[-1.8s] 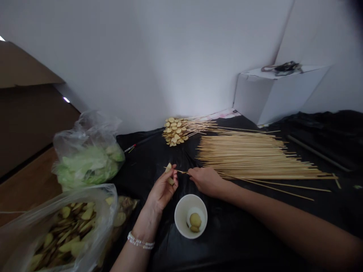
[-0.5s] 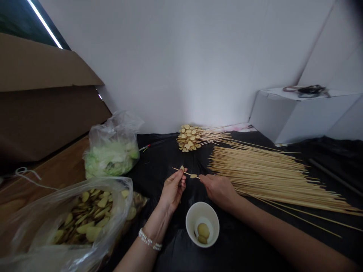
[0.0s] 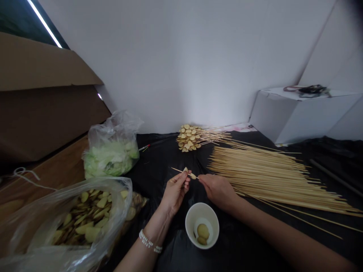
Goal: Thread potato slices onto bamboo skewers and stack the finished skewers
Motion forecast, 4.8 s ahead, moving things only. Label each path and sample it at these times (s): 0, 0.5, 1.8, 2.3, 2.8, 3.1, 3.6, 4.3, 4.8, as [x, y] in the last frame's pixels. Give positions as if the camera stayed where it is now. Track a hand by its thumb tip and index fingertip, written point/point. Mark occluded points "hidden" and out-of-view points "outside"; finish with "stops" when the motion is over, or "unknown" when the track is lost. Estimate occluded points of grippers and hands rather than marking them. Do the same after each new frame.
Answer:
small potato slice: hidden [178, 178] [170, 167] [172, 166] [170, 164] [171, 164] [171, 164] [173, 165] [174, 166]
left hand: [188, 173]/[189, 172] [178, 170]/[183, 165] [175, 167]/[175, 167] [173, 168]/[170, 166] [170, 168]/[169, 164] [171, 168]/[170, 164] [171, 168]/[170, 164] [174, 168]/[171, 165] [176, 169]/[174, 168]

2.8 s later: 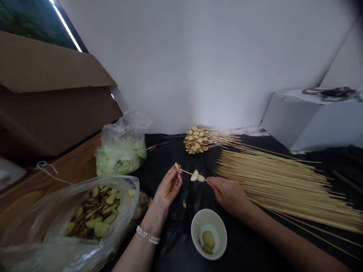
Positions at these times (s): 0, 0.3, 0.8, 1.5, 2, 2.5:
left hand: [176, 170]/[176, 166] [178, 170]/[176, 166] [177, 170]/[176, 166] [181, 170]/[178, 167] [183, 171]/[180, 170] [185, 173]/[184, 171]
right hand: [210, 183]/[206, 185] [210, 184]/[206, 185] [210, 184]/[207, 185] [210, 185]/[208, 188] [213, 185]/[210, 188] [212, 185]/[212, 191]

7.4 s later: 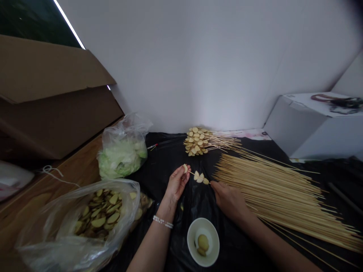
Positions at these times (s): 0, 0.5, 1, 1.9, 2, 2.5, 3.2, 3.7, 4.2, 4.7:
pale potato slice: [185, 168] [187, 168] [187, 170] [189, 171] [189, 172] [190, 172] [192, 172] stops
left hand: [185, 168]/[185, 166] [187, 168]/[188, 167] [186, 169]/[187, 169] [189, 170]/[190, 171] [189, 170]/[191, 171] [191, 171]/[192, 172] [192, 171]/[193, 173] [192, 171]/[194, 173] stops
right hand: [215, 188]/[211, 188] [214, 188]/[211, 187] [219, 189]/[211, 183] [216, 188]/[214, 191] [216, 187]/[214, 192] [215, 187]/[214, 192] [215, 187]/[213, 193] stops

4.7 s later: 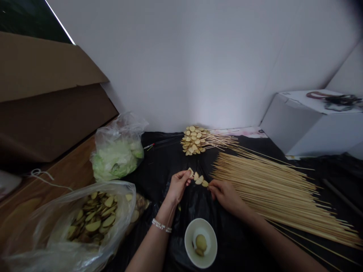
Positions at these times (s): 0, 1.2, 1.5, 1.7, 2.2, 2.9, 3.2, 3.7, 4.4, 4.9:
left hand: [192, 172]/[193, 174] [193, 174]/[194, 173] [194, 174]/[195, 174] [194, 174]/[194, 174] [195, 175]/[195, 174] [186, 167]/[194, 169] [194, 176]/[194, 170] [181, 166]/[184, 164] [187, 170]/[187, 169] [190, 171]/[190, 171]

